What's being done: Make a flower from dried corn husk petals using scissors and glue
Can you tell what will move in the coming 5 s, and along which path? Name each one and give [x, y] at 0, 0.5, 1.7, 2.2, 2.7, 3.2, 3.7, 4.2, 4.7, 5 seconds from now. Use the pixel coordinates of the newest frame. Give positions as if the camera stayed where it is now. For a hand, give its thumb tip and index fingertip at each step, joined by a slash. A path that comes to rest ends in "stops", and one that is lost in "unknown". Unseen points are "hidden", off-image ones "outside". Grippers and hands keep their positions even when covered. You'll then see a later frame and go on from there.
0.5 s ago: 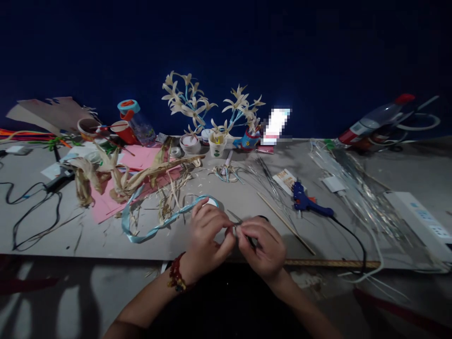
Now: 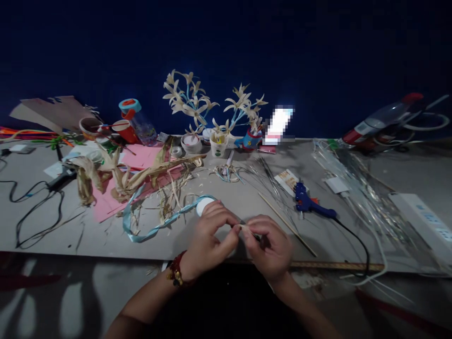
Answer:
left hand: [238, 228]/[239, 234] [235, 230]/[239, 229] [234, 231]/[240, 238] [229, 228]/[234, 235] [231, 230]/[235, 237] [230, 227]/[233, 235] [228, 228]/[232, 236] [226, 227]/[229, 235] [230, 226]/[233, 235] [226, 227]/[230, 235]
right hand: [246, 228]/[246, 233] [250, 227]/[250, 235] [248, 231]/[243, 237] [250, 227]/[246, 223] [242, 228]/[240, 235] [247, 230]/[244, 226] [262, 218]/[258, 221] [252, 220]/[250, 224] [242, 226]/[240, 231] [265, 217]/[261, 219]

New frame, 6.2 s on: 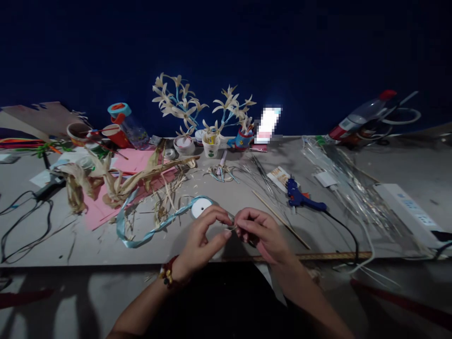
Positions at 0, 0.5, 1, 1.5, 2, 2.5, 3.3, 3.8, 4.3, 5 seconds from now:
dried corn husk petal: [232, 227] [232, 231] [230, 231] [231, 229] [233, 223] [230, 223] [230, 223] [230, 225] [235, 223] [223, 242]
left hand: [229, 228]/[231, 227] [228, 227]/[225, 236] [224, 232]/[230, 235] [227, 230]/[229, 235] [220, 228]/[225, 224] [217, 224]/[223, 224] [220, 227]/[224, 233] [225, 228]/[228, 235] [227, 224]/[231, 230] [211, 231]/[220, 232]
right hand: [236, 222]/[239, 227] [239, 232]/[232, 229] [237, 231]/[232, 234] [236, 232]/[231, 235] [241, 227]/[239, 231] [242, 225]/[240, 229] [247, 218]/[245, 223] [236, 224]/[233, 230] [241, 233]/[239, 220] [226, 247]/[230, 247]

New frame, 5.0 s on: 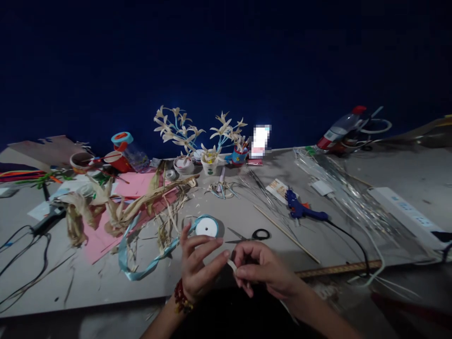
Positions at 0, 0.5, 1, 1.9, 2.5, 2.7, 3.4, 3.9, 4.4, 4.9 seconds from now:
black-handled scissors: [249, 240] [249, 240] [249, 240] [249, 240] [249, 240] [249, 240] [249, 240] [249, 240] [254, 245] [257, 251]
dried corn husk petal: [232, 266] [228, 192] hidden hidden hidden hidden hidden hidden hidden hidden
dried corn husk piece: hidden hidden hidden [175, 232] [217, 228] [234, 234] [224, 243] [226, 242] [219, 235] [216, 225]
left hand: [218, 254]/[227, 255] [205, 239]/[214, 234] [209, 247]/[217, 246] [173, 235]/[177, 228] [209, 225]/[215, 223] [226, 238]/[236, 235] [222, 233]/[217, 241] [222, 238]/[219, 244] [217, 231]/[213, 237] [219, 227]/[217, 234]
right hand: [236, 271]/[239, 270] [233, 193]/[232, 196] [236, 191]/[236, 193] [259, 249]/[256, 241] [257, 244]/[251, 237] [236, 244]/[237, 247] [229, 243]/[226, 250] [229, 246]/[231, 254] [265, 249]/[260, 241] [263, 259]/[260, 258]

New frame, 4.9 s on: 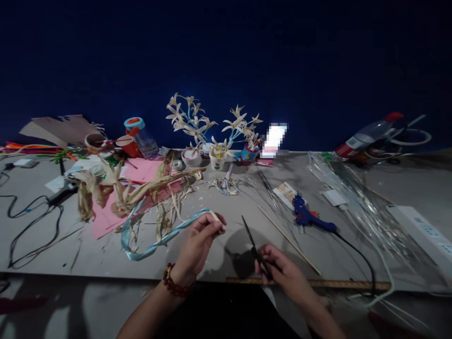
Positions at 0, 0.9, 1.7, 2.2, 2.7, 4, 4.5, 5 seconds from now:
black-handled scissors: [256, 251] [239, 254] [242, 255] [245, 263] [244, 262] [233, 219] [258, 224] [246, 242]
dried corn husk piece: [218, 220] [221, 223] [219, 225] [226, 229] [226, 229] [219, 234] [227, 234] [228, 237]
left hand: [221, 223]/[217, 229] [226, 225]/[221, 233] [220, 228]/[223, 234] [228, 236]/[227, 248] [228, 236]/[226, 247] [216, 239]/[212, 244] [220, 228]/[220, 230] [225, 234]/[223, 239]
right hand: [262, 261]/[259, 259] [235, 267]/[240, 267] [236, 265]/[245, 270] [241, 279]/[249, 274] [241, 275]/[250, 276] [217, 239]/[223, 227] [232, 236]/[238, 229] [233, 256]/[241, 247]

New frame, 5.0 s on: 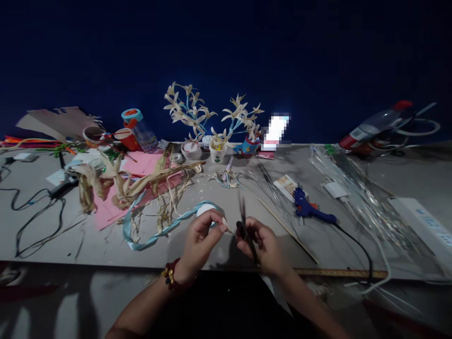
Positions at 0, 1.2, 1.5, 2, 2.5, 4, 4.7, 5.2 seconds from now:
black-handled scissors: [246, 232] [239, 247] [239, 237] [245, 217] [255, 221] [244, 247] [243, 247] [241, 242]
dried corn husk piece: [227, 227] [223, 224] [222, 229] [226, 237] [230, 236] [222, 222] [221, 221] [221, 217]
left hand: [225, 224]/[222, 229] [225, 226]/[221, 233] [222, 229]/[218, 235] [222, 240]/[222, 244] [222, 224]/[222, 228] [228, 222]/[223, 228] [227, 222]/[221, 227] [225, 218]/[222, 224]
right hand: [232, 245]/[240, 237] [231, 261]/[245, 258] [229, 250]/[244, 248] [226, 240]/[232, 226] [234, 239]/[240, 228] [238, 265]/[248, 261] [235, 263]/[247, 262] [236, 259]/[241, 258]

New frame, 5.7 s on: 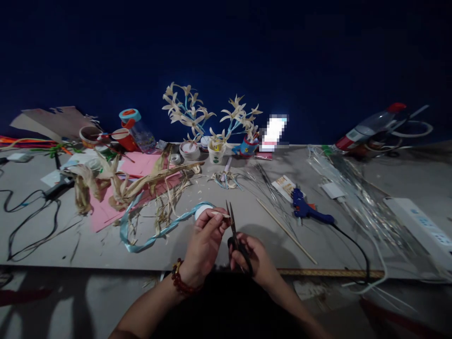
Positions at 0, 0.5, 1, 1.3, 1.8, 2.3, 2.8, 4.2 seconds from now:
black-handled scissors: [235, 239] [234, 238] [259, 228] [259, 228] [240, 247] [237, 251] [238, 249] [253, 224]
dried corn husk piece: [220, 216] [219, 214] [232, 227] [236, 231] [226, 227] [222, 225] [222, 224] [230, 243]
left hand: [223, 214]/[219, 219] [223, 213]/[218, 218] [233, 226]/[231, 230] [238, 235]/[233, 239] [225, 230]/[224, 236] [222, 227]/[222, 234] [223, 227]/[223, 235] [227, 241]/[225, 246]
right hand: [229, 253]/[232, 252] [225, 251]/[233, 250] [237, 239]/[242, 232] [238, 239]/[241, 239] [234, 263]/[246, 262] [229, 265]/[244, 265] [229, 264]/[245, 264] [232, 244]/[238, 232]

